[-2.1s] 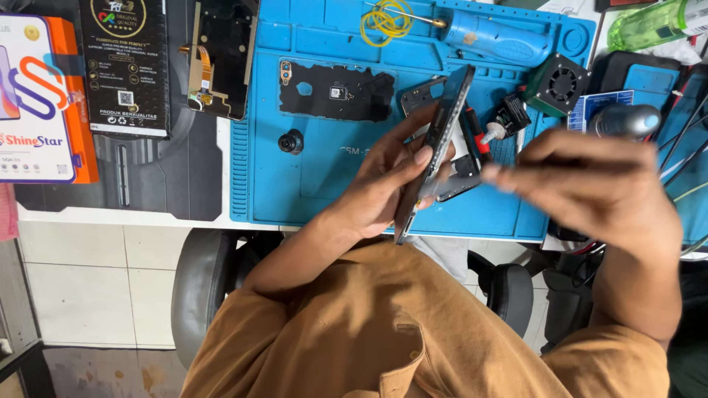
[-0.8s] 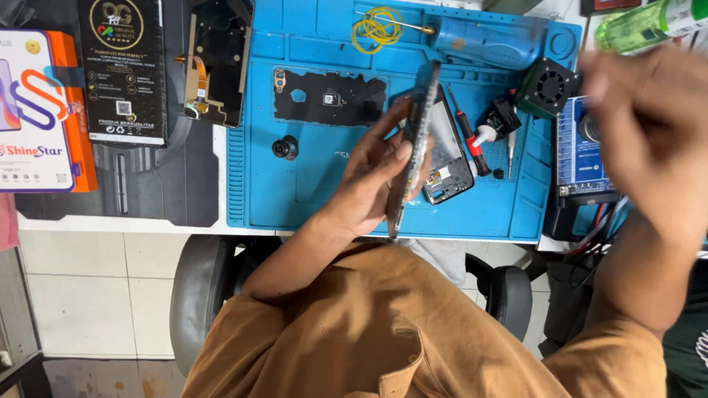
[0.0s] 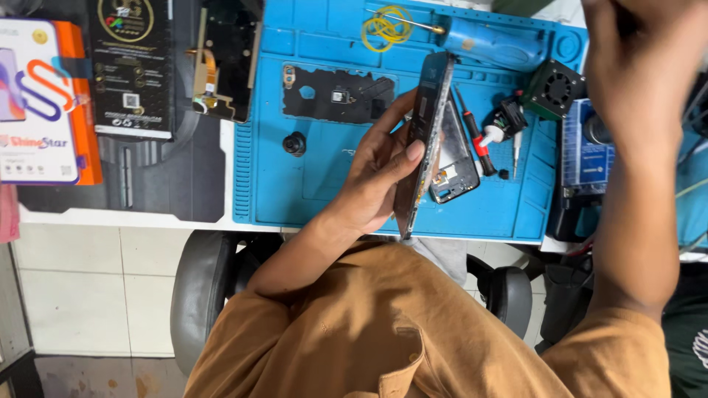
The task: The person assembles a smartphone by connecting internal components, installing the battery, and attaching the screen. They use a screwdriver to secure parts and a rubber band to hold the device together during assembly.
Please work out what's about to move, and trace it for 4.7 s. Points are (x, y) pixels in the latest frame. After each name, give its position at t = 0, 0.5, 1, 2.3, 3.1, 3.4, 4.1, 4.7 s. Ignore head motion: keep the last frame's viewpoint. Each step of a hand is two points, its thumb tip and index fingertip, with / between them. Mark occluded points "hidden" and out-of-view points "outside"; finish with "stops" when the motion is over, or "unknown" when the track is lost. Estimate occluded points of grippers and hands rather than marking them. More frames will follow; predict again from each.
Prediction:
opened smartphone with exposed battery: (426, 146) (439, 142) (442, 155) (464, 191) (459, 181) (457, 182) (451, 173) (434, 165)
black and red cleaning toothbrush: hidden (499, 200) (506, 198) (580, 180) (557, 179) (522, 213) (618, 146) (523, 146)
left hand: (421, 150)/(427, 88) (431, 148)/(440, 87) (435, 156)/(449, 93) (456, 212)/(477, 131) (448, 187)/(475, 120) (450, 180)/(474, 126) (438, 164)/(501, 129) (397, 126)/(470, 124)
right hand: (600, 19)/(596, 13) (485, 202)/(479, 192) (497, 205)/(490, 192) (571, 189)/(575, 179) (547, 192)/(543, 181) (524, 228)/(504, 212) (603, 151)/(627, 125) (517, 176)/(503, 151)

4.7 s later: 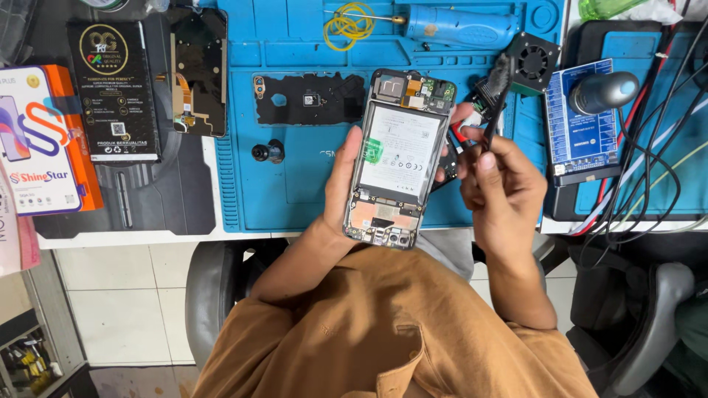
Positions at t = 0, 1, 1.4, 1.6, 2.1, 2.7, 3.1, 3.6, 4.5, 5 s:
opened smartphone with exposed battery: (399, 158) (400, 166) (402, 166) (405, 167) (400, 166) (403, 171) (409, 168) (408, 167) (410, 166) (416, 167)
black and red cleaning toothbrush: (491, 127) hidden hidden hidden (489, 183) (519, 151) (489, 190) (476, 205) (512, 156) (489, 192)
left hand: (354, 124)/(432, 113) (406, 184)/(415, 123) (409, 187)/(415, 117) (409, 187)/(415, 112) (394, 180)/(416, 116) (399, 190)/(415, 94) (400, 186)/(415, 96) (406, 176)/(422, 98) (410, 181)/(425, 98) (411, 187)/(425, 105)

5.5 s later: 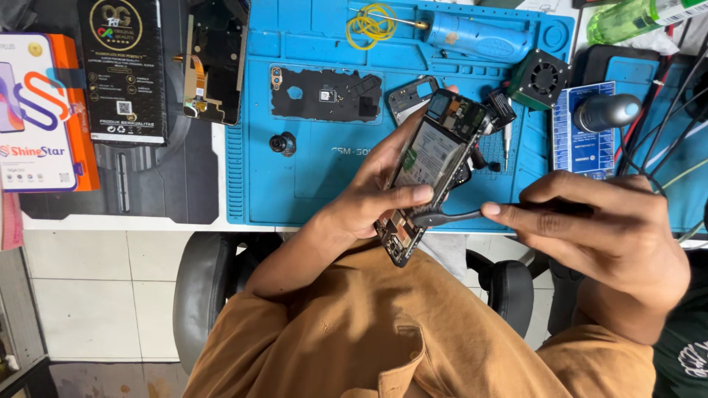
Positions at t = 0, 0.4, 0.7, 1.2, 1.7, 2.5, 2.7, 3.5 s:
opened smartphone with exposed battery: (430, 175) (431, 171) (430, 176) (432, 176) (429, 181) (428, 168) (426, 164) (459, 219)
black and red cleaning toothbrush: (506, 211) (518, 201) (508, 209) (537, 186) (565, 164) (576, 143) (545, 167) (520, 159)
left hand: (425, 197)/(437, 106) (427, 195)/(434, 102) (430, 194)/(443, 104) (429, 205)/(447, 107) (423, 222)/(447, 116) (445, 185)/(416, 78) (454, 190)/(410, 82) (462, 234)/(460, 153)
right hand: (518, 228)/(503, 206) (519, 219)/(509, 194) (519, 231)/(504, 203) (527, 219)/(516, 195) (544, 208)/(533, 187) (585, 154)/(593, 125) (542, 195)/(550, 167) (486, 203)/(512, 178)

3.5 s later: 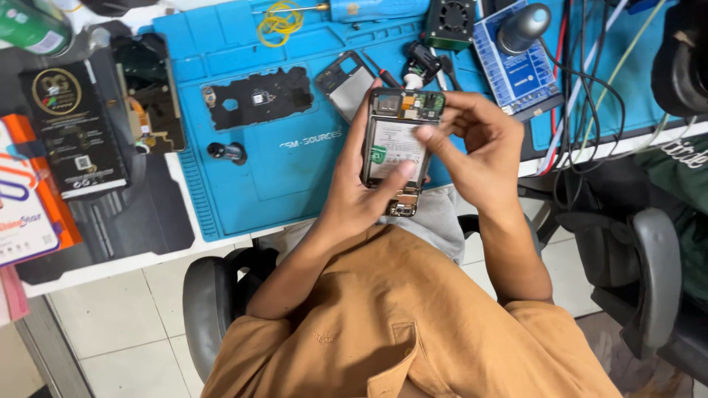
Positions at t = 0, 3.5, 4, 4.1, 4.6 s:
opened smartphone with exposed battery: (400, 151) (507, 174) stops
left hand: (402, 161)/(373, 90) (505, 162)/(500, 129) stops

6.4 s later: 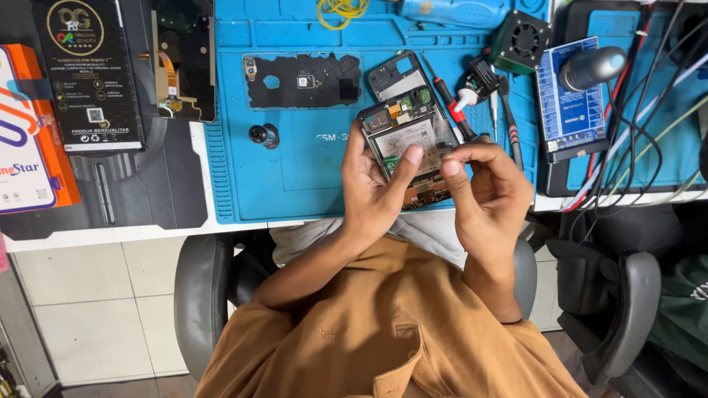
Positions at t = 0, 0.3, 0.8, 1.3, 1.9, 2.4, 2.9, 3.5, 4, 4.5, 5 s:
opened smartphone with exposed battery: (409, 151) (407, 154) (410, 153) (408, 155) (405, 151) (409, 153) (415, 157) (415, 150) (429, 156) (455, 167) (519, 205)
small piece of clear tape: (447, 153) (445, 152) (446, 158) (442, 165) (437, 173) (438, 170) (443, 166) (448, 162) (459, 172) hidden hidden
left hand: (416, 149)/(394, 114) (425, 149)/(402, 119) (433, 145)/(416, 126) (429, 138)/(418, 127) (424, 136)/(415, 126) (428, 137)/(421, 130) (435, 143)/(428, 133) (440, 139)/(423, 118) (460, 156)/(438, 110) (465, 166)/(457, 114) (509, 176)/(535, 138)
right hand: (447, 163)/(453, 155) (445, 167)/(451, 157) (444, 171)/(449, 161) (442, 174)/(446, 165) (443, 178)/(485, 146) (439, 174)/(470, 156) (441, 176)/(471, 152) (444, 172)/(462, 153) (455, 181)/(485, 155) (477, 188)/(501, 159) outside

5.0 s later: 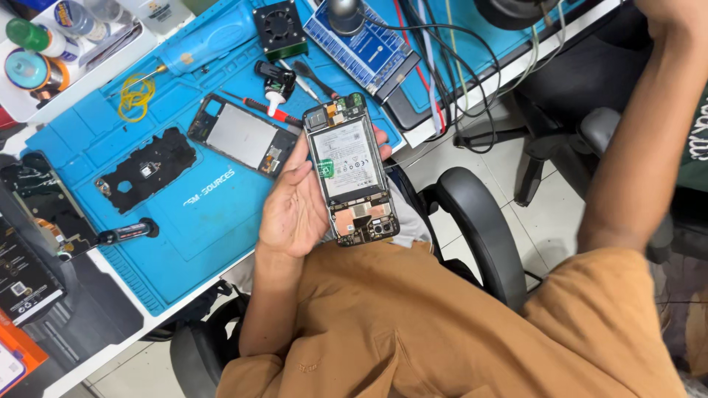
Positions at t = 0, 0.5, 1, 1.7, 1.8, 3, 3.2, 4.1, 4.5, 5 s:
opened smartphone with exposed battery: (351, 168) (368, 170) (370, 171) (369, 163) (369, 163) (332, 153) (323, 151) (300, 147) (303, 143) (309, 139)
small piece of clear tape: hidden hidden hidden (586, 28) (586, 29) (405, 161) (322, 184) (303, 164) (307, 167) (308, 172)
left hand: (306, 156)/(334, 104) (338, 166)/(342, 99) (339, 161)/(348, 103) (333, 150)/(346, 98) (331, 150)/(346, 98) (309, 163)/(296, 118) (283, 170)/(292, 122) (277, 162)/(285, 124) (285, 157)/(301, 135) (287, 150)/(308, 139)

